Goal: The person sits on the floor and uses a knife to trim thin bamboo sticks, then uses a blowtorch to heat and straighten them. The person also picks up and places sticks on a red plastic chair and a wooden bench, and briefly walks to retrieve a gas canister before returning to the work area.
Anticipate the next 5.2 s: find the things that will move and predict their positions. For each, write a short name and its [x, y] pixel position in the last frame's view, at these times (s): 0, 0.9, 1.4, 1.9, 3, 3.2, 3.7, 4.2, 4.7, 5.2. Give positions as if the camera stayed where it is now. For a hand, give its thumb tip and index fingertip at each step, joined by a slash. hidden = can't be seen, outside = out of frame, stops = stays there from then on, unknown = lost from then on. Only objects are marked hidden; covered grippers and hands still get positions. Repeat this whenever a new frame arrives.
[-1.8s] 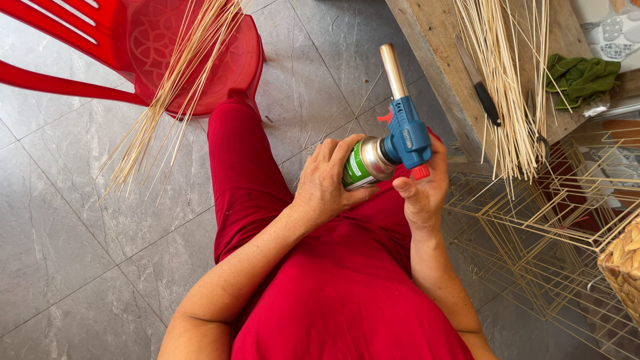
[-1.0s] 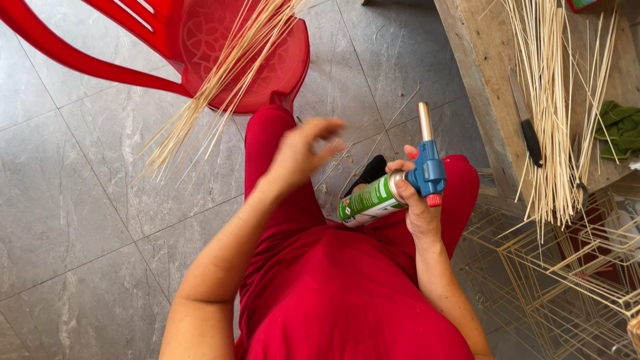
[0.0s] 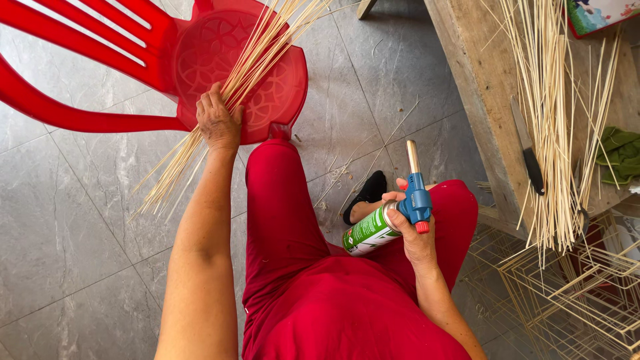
blue blowtorch with green gas canister: [398, 213] [399, 228] [402, 230] [409, 237] [412, 240] [410, 236] [409, 236] [409, 239] [433, 257] [438, 279]
small bunch of thin bamboo sticks: [232, 98] [224, 93] [226, 77] [234, 95] [243, 117] [250, 119] [243, 113] [231, 101] [313, 151] [350, 199]
loose bunch of thin bamboo sticks: [226, 94] [217, 88] [219, 73] [227, 89] [235, 91] stops
left hand: [242, 110]/[217, 83] [215, 84]/[211, 85] [226, 72]/[224, 66] [234, 95]/[240, 89] [257, 134]/[242, 124] [259, 132]/[252, 126] [252, 125]/[247, 126] [222, 98]/[227, 78] [299, 164]/[311, 161] [327, 213]/[334, 202]
right hand: [390, 210]/[402, 181] [394, 222]/[406, 191] [398, 226]/[409, 194] [401, 236]/[415, 201] [404, 240]/[409, 219] [401, 237]/[406, 217] [399, 235]/[407, 211] [398, 242]/[404, 213] [427, 264]/[428, 232] [427, 298]/[425, 255]

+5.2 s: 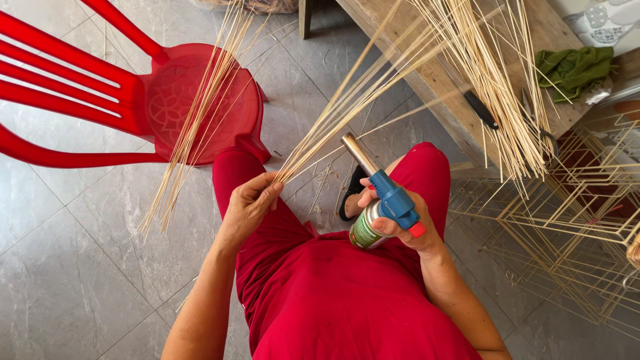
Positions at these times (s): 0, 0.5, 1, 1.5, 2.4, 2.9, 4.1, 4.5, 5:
blue blowtorch with green gas canister: [383, 208] [410, 200] [434, 190] [441, 188] [447, 181] [410, 201] [387, 212] [405, 201] [435, 186]
small bunch of thin bamboo sticks: [295, 165] [300, 174] [300, 186] [293, 182] [289, 179] [293, 170] [293, 165] [286, 164] [288, 169]
left hand: [281, 183]/[288, 175] [281, 194]/[289, 184] [277, 204]/[284, 196] [268, 202]/[276, 194] [264, 202]/[272, 195] [271, 191]/[280, 185] [274, 185]/[283, 179] [268, 184]/[277, 183] [267, 190]/[276, 187]
right hand: [376, 226]/[369, 191] [402, 204]/[400, 172] [430, 189]/[427, 156] [437, 186]/[433, 155] [445, 174]/[444, 147] [401, 203]/[396, 177] [379, 222]/[371, 196] [396, 203]/[391, 179] [429, 182]/[428, 156]

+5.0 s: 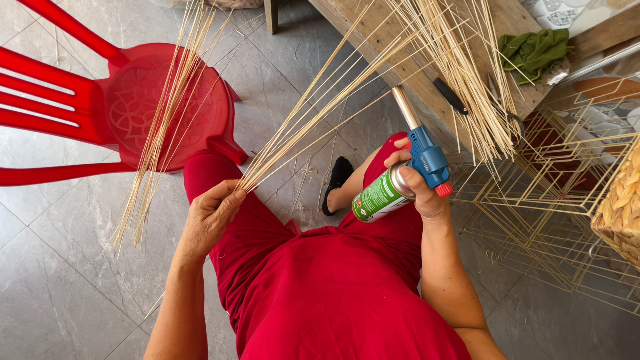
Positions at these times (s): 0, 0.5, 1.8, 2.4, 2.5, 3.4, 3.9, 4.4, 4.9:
blue blowtorch with green gas canister: [410, 174] [404, 178] [384, 182] [346, 206] [348, 206] [388, 179] [405, 169] [399, 173] [380, 186]
left hand: [242, 191]/[251, 187] [247, 193]/[257, 188] [251, 193]/[258, 186] [256, 179]/[264, 176] [257, 177]/[265, 175] [253, 183]/[263, 181] [252, 186]/[262, 185] [253, 187]/[263, 186] [251, 182]/[263, 181]
right hand: [404, 170]/[402, 144] [396, 177]/[394, 149] [374, 184]/[368, 156] [336, 222]/[327, 199] [340, 218]/[328, 193] [381, 180]/[376, 154] [400, 163]/[399, 139] [391, 171]/[389, 145] [371, 187]/[365, 161]

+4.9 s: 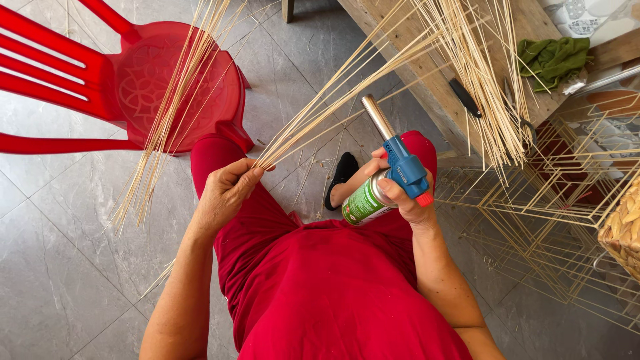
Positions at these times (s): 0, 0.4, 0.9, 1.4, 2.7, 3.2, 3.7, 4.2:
blue blowtorch with green gas canister: [392, 182] [355, 201] [354, 192] [357, 188] [359, 184] [375, 165] [381, 164] [392, 173]
small bunch of thin bamboo sticks: [278, 148] [285, 136] [294, 136] [308, 130] [220, 94] [298, 151] [347, 152] [312, 135]
left hand: [262, 168]/[273, 169] [273, 152]/[285, 158] [283, 151]/[299, 155] [296, 143]/[308, 149] [229, 94]/[234, 79] [311, 165]/[316, 146] [312, 180]/[318, 157] [292, 160]/[300, 150]
right hand: [382, 183]/[378, 156] [347, 209]/[337, 185] [344, 203]/[335, 179] [347, 197]/[339, 176] [357, 185]/[339, 150] [380, 163]/[358, 133] [382, 162]/[363, 136] [391, 174]/[377, 144]

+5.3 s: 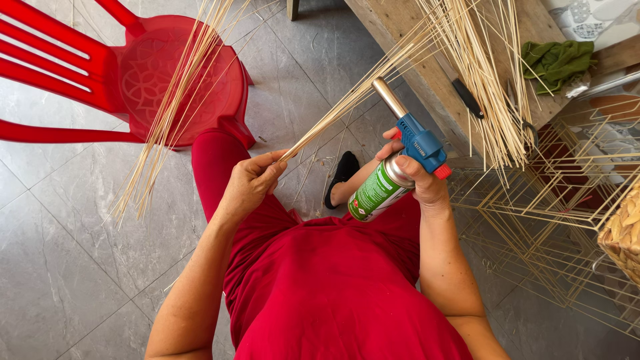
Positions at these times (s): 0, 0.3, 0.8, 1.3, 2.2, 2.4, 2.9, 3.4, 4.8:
blue blowtorch with green gas canister: [404, 164] [418, 153] [450, 127] [423, 148] [423, 142] [420, 145] [371, 175] [374, 174] [381, 182]
small bunch of thin bamboo sticks: [310, 136] [305, 140] [302, 142] [300, 138] [295, 137] [295, 138] [289, 129] [286, 132] [300, 130]
left hand: [284, 163]/[292, 152] [279, 167]/[287, 156] [269, 174]/[280, 162] [273, 168]/[282, 158] [269, 166]/[281, 158] [271, 165]/[283, 157] [269, 156]/[283, 151] [271, 155]/[286, 155] [282, 156]/[296, 162]
right hand: [399, 160]/[390, 136] [414, 145]/[407, 122] [452, 113]/[448, 93] [419, 141]/[412, 120] [419, 133]/[412, 114] [415, 136]/[407, 116] [365, 179]/[352, 157] [369, 176]/[356, 152] [376, 188]/[362, 161]

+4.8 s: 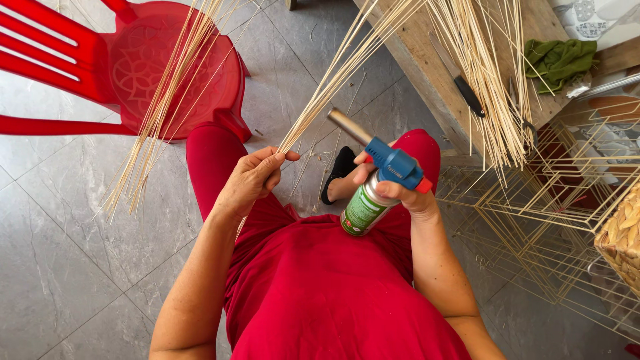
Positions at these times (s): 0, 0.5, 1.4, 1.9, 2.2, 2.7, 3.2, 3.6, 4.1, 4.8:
blue blowtorch with green gas canister: [383, 182] [398, 166] [375, 190] [372, 191] [371, 191] [372, 177] [364, 161] [368, 150] [368, 157] [365, 156]
small bunch of thin bamboo sticks: [300, 126] [300, 130] [303, 131] [302, 137] [303, 135] [158, 80] [129, 97] [142, 101] [138, 111] [138, 111]
left hand: [281, 153]/[295, 159] [283, 155]/[296, 162] [288, 152]/[305, 149] [296, 148]/[306, 146] [296, 150]/[308, 148] [165, 86]/[173, 84] [133, 82]/[135, 77] [150, 100]/[140, 88] [333, 181]/[330, 113] [361, 192]/[341, 108]
right hand: [378, 188]/[363, 160] [395, 164]/[384, 138] [374, 197]/[357, 172] [369, 197]/[353, 173] [367, 195]/[353, 169] [368, 178]/[357, 143] [358, 160]/[351, 132] [363, 151]/[354, 124] [369, 162]/[356, 126] [391, 185]/[418, 168]

